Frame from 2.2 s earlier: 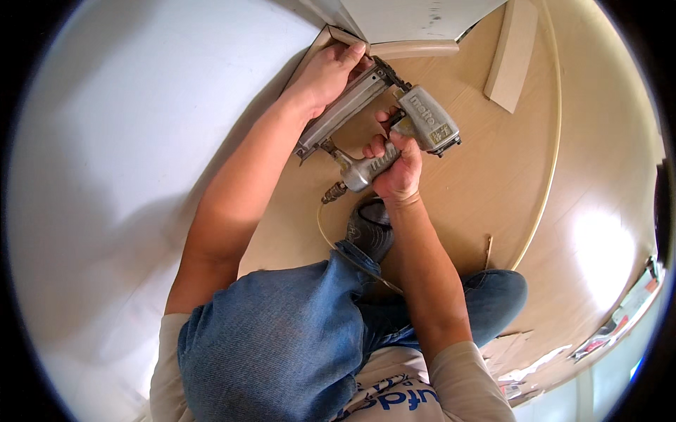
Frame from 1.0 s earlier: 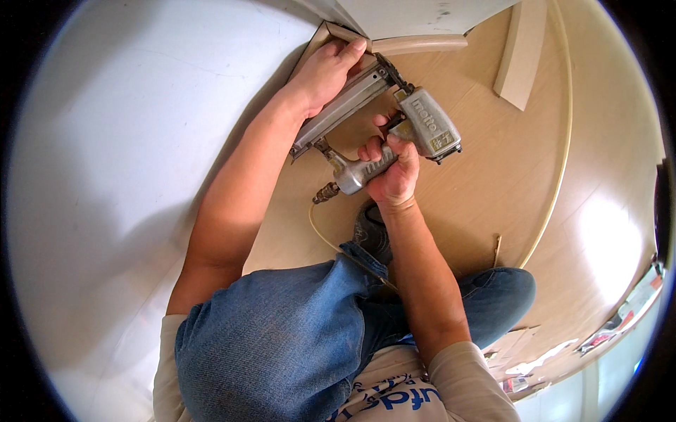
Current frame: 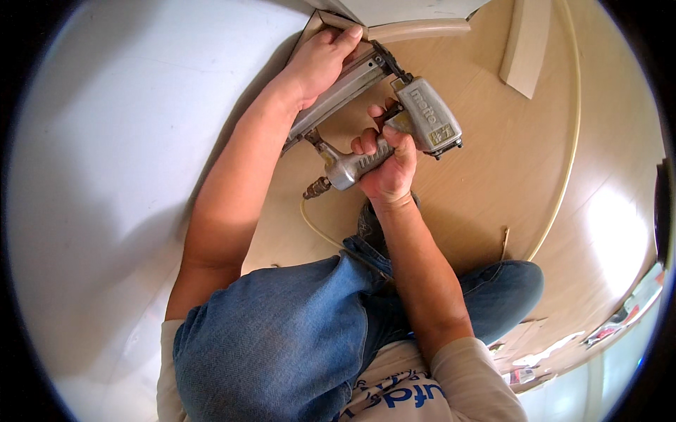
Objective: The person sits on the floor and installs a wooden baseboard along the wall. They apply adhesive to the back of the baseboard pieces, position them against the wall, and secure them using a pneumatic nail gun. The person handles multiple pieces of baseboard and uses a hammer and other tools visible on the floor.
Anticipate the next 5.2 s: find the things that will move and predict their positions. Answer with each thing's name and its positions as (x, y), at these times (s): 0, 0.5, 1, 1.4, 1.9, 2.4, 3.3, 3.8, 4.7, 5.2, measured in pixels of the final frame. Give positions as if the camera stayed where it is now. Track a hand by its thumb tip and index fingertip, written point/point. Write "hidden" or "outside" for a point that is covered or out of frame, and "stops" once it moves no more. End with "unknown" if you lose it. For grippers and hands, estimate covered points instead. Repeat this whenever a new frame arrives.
silver pneumatic nail gun: (382, 116) (381, 116) (388, 124) (505, 165) (526, 174) (526, 178) (534, 152) (532, 203) (390, 238) (309, 252)
left hand: (357, 26)/(362, 39) (354, 25)/(360, 38) (344, 20)/(346, 41) (343, 23)/(348, 44) (426, 32)/(433, 37) (433, 36)/(434, 38) (253, 202)/(255, 201) (282, 182)/(286, 175) (276, 276)/(275, 270) (229, 289)/(228, 283)
right hand: (388, 132)/(387, 103) (388, 133)/(386, 105) (403, 139)/(401, 107) (523, 179)/(523, 152) (542, 189)/(535, 168) (542, 190)/(537, 171) (553, 184)/(541, 165) (558, 209)/(544, 207) (503, 216)/(488, 215) (307, 258)/(296, 245)

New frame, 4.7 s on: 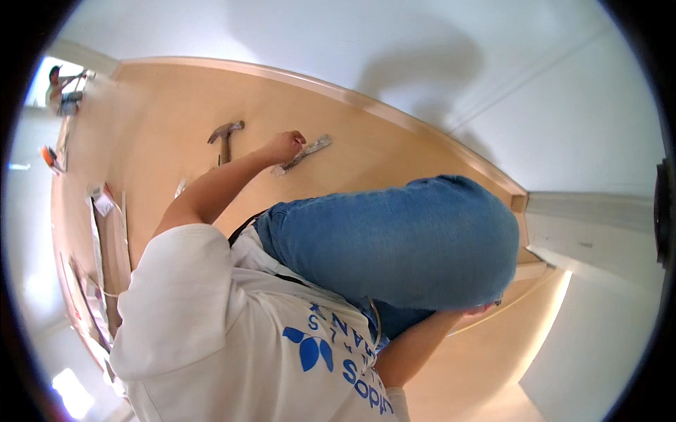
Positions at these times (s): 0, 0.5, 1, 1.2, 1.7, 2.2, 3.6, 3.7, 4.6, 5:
silver pneumatic nail gun: (458, 258) (445, 214) (387, 177) (367, 159) (364, 162) (367, 161) (345, 138) (342, 134) (339, 123) (336, 132)
left hand: (299, 146)/(301, 142) (280, 83)/(282, 81) (343, 103)/(341, 104) (353, 110)/(343, 114) (348, 102)/(340, 107) (343, 89)/(335, 104) stops
right hand: (496, 294)/(491, 290) (470, 224)/(457, 208) (386, 189)/(394, 174) (362, 181)/(371, 155) (356, 190)/(370, 159) (355, 183)/(371, 156) (337, 161)/(347, 134) (333, 157)/(344, 130) (327, 145)/(341, 124) (330, 147)/(343, 136)

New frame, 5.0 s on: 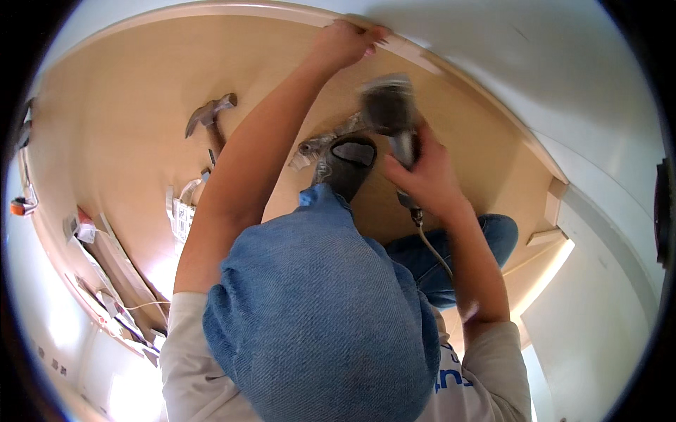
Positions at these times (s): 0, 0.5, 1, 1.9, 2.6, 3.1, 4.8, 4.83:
silver pneumatic nail gun: (395, 127) (400, 118) (404, 132) (381, 112) (373, 102) (372, 99) (420, 137) (414, 137)
left hand: (385, 33)/(369, 48) (380, 31)/(371, 52) (378, 30)/(377, 53) (390, 43)/(385, 41) (384, 28)/(377, 39) (388, 25)/(387, 37) (385, 52)/(370, 44) (380, 51)/(367, 44)
right hand: (391, 157)/(404, 130) (429, 118)/(412, 115) (419, 136)/(408, 134) (411, 121)/(397, 98) (399, 110)/(391, 91) (400, 111)/(391, 91) (424, 149)/(406, 137) (424, 147)/(407, 137)

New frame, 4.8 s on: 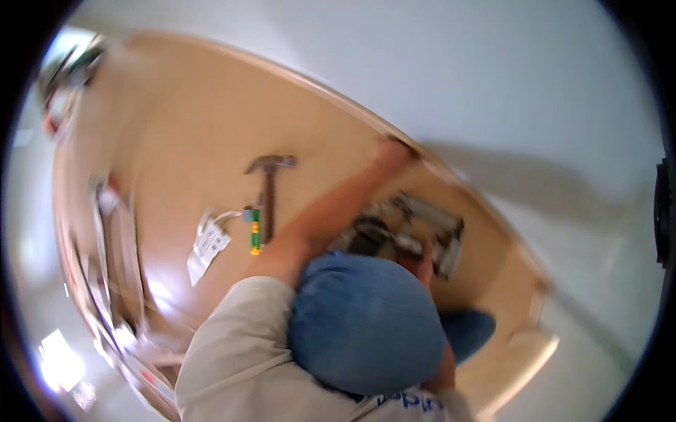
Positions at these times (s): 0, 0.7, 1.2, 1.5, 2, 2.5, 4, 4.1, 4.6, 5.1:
silver pneumatic nail gun: (425, 234) (462, 267) (426, 223) (423, 211) (424, 207) (423, 209) (450, 242) (452, 238) (451, 250) (445, 249)
left hand: (416, 159)/(408, 150) (420, 162)/(404, 155) (417, 165)/(428, 164) (416, 164)/(422, 166) (416, 164)/(428, 162) (422, 164)/(426, 163) (280, 190)/(261, 177) (283, 190)/(266, 176) (421, 144)/(415, 150) (418, 144)/(408, 152)
right hand: (430, 244)/(419, 234) (476, 276)/(471, 270) (418, 257)/(430, 225) (424, 234)/(426, 205) (422, 230)/(426, 205) (422, 229)/(426, 206) (439, 259)/(441, 237) (439, 259)/(440, 238) (437, 268)/(439, 248) (436, 270)/(436, 247)

